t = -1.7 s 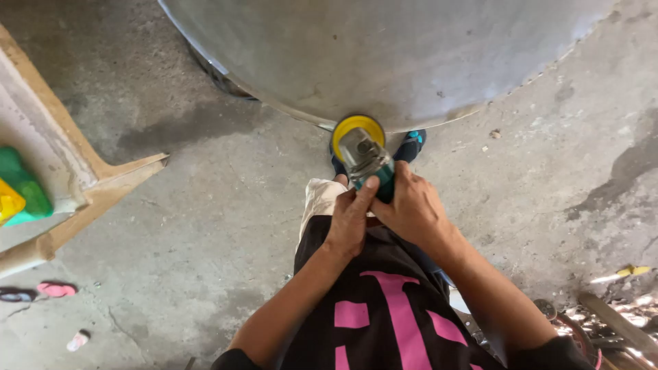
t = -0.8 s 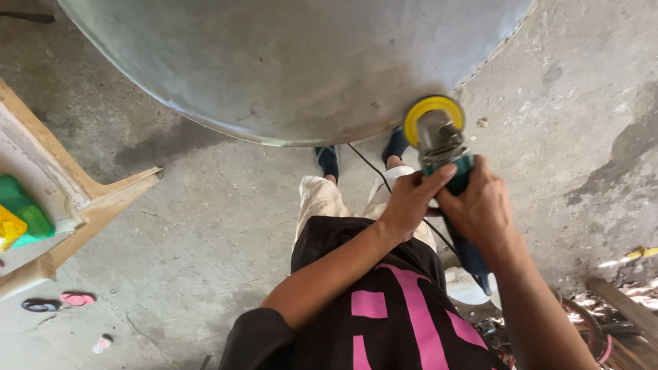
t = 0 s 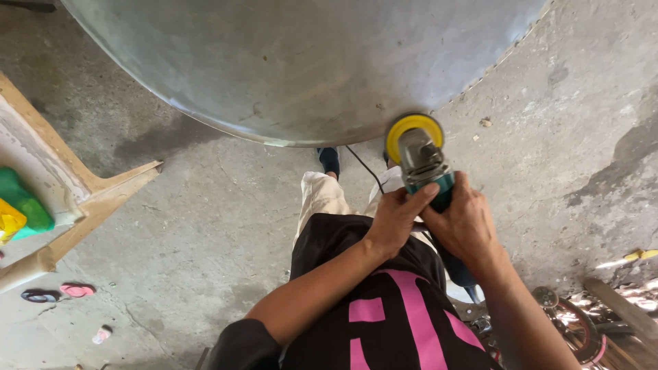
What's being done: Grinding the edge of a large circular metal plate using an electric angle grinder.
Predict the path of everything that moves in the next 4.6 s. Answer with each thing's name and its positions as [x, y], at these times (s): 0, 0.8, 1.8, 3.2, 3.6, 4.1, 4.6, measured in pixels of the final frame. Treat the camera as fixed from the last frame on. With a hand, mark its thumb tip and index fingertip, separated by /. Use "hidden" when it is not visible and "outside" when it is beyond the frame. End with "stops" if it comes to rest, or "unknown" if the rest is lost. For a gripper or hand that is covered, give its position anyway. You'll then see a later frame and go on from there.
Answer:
teal angle grinder with yellow disc: [431, 187] [429, 189] [419, 191] [408, 199] [407, 193] [441, 213] [429, 219]
left hand: [430, 188]/[438, 189] [428, 190]/[436, 195] [417, 195]/[418, 202] [414, 201]/[408, 205] [411, 197]/[409, 203] [448, 213]/[443, 222] [438, 215]/[431, 229]
right hand: [418, 200]/[450, 187] [420, 200]/[448, 189] [409, 206]/[427, 190] [400, 213]/[412, 191] [399, 207]/[410, 178] [430, 226]/[443, 210] [413, 229]/[430, 222]

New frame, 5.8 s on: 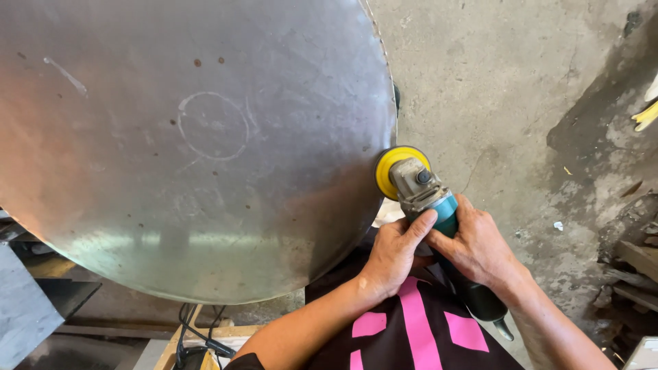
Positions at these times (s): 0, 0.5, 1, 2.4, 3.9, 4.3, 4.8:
teal angle grinder with yellow disc: [436, 213] [430, 222] [431, 211] [435, 178] [437, 150] [419, 63] [408, 46]
left hand: [426, 216]/[440, 224] [419, 225]/[434, 228] [421, 216]/[435, 223] [424, 180]/[441, 190] [424, 146]/[441, 161] [401, 53]/[429, 85] [387, 35]/[414, 64]
right hand: [425, 229]/[446, 210] [419, 237]/[435, 217] [421, 229]/[440, 211] [425, 195]/[441, 172] [425, 164]/[443, 142] [406, 83]/[431, 62] [395, 66]/[423, 48]

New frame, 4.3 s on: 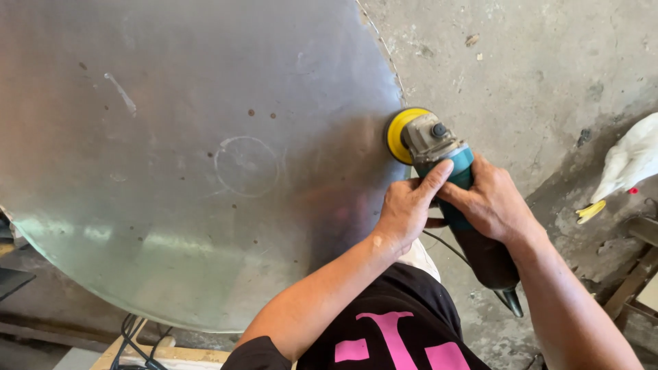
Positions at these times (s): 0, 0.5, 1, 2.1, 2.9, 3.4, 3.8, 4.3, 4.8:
teal angle grinder with yellow disc: [448, 170] [444, 155] [438, 257] [446, 189] [445, 235] [450, 190] [445, 251] [445, 248] [440, 243]
left hand: [442, 166]/[451, 185] [436, 152]/[444, 167] [436, 263]/[437, 267] [444, 188]/[444, 204] [444, 235]/[443, 249] [450, 188]/[447, 203] [445, 255]/[442, 261] [445, 252]/[441, 254] [440, 245]/[440, 257]
right hand: [436, 182]/[454, 166] [431, 167]/[451, 155] [429, 268]/[443, 247] [434, 200]/[450, 187] [436, 244]/[446, 228] [439, 198]/[452, 187] [436, 260]/[448, 245] [436, 258]/[448, 240] [430, 253]/[443, 238]

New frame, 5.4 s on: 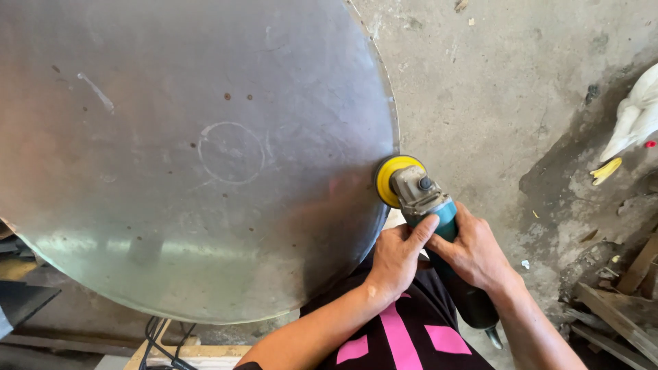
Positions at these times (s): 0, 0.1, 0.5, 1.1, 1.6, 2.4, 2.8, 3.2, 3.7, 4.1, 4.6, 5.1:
teal angle grinder with yellow disc: [434, 218] [434, 216] [434, 207] [435, 210] [435, 203] [439, 184] [432, 135] [426, 120] [432, 200] [435, 208] [435, 130] [415, 85]
left hand: [432, 221]/[434, 233] [431, 218]/[435, 232] [431, 208]/[432, 224] [433, 215]/[432, 224] [432, 205]/[433, 219] [435, 185]/[439, 200] [429, 132]/[436, 154] [420, 115]/[430, 137] [427, 204]/[428, 219] [432, 210]/[431, 227] [430, 126]/[436, 151] [407, 78]/[420, 101]
right hand: [425, 231]/[437, 207] [425, 228]/[437, 206] [425, 220]/[436, 202] [427, 223]/[442, 205] [427, 215]/[445, 202] [431, 196]/[450, 185] [423, 149]/[443, 137] [414, 133]/[434, 117] [422, 212]/[439, 195] [427, 218]/[444, 203] [426, 144]/[447, 133] [405, 99]/[425, 87]

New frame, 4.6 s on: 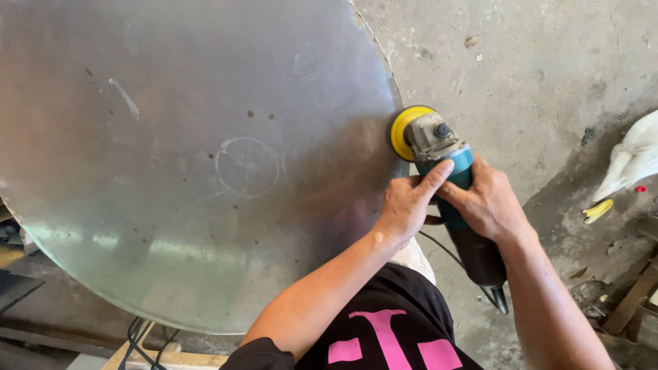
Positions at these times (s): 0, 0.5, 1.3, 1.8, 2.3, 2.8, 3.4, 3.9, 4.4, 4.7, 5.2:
teal angle grinder with yellow disc: [447, 168] [433, 126] [433, 262] [444, 212] [432, 114] [440, 191] [436, 253] [440, 246] [443, 240] [442, 243] [444, 261]
left hand: [445, 165]/[446, 186] [429, 121]/[436, 140] [431, 268]/[434, 266] [440, 213]/[442, 227] [425, 110]/[434, 134] [439, 194]/[438, 205] [437, 259]/[430, 271] [440, 248]/[436, 261] [442, 244]/[436, 254] [439, 243]/[441, 254] [437, 262]/[445, 273]
right hand: [438, 180]/[458, 170] [423, 137]/[441, 127] [425, 271]/[439, 253] [434, 223]/[451, 208] [418, 126]/[435, 115] [430, 202]/[444, 189] [426, 264]/[439, 247] [430, 255]/[444, 235] [433, 250]/[451, 237] [432, 252]/[450, 236] [434, 274]/[453, 257]

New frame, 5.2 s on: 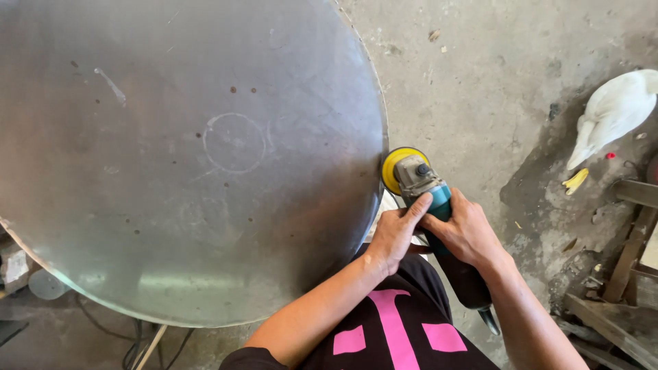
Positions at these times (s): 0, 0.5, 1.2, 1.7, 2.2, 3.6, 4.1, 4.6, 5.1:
teal angle grinder with yellow disc: [430, 201] [434, 156] [446, 112] [454, 136] [424, 17] outside outside outside outside
left hand: [423, 198]/[433, 216] [426, 151]/[440, 171] [438, 109]/[456, 126] [447, 138]/[466, 145] [415, 11]/[436, 30] outside outside outside outside
right hand: [422, 214]/[438, 200] [428, 167]/[442, 153] [446, 128]/[445, 105] [455, 153]/[460, 130] [424, 36]/[430, 13] outside outside outside outside

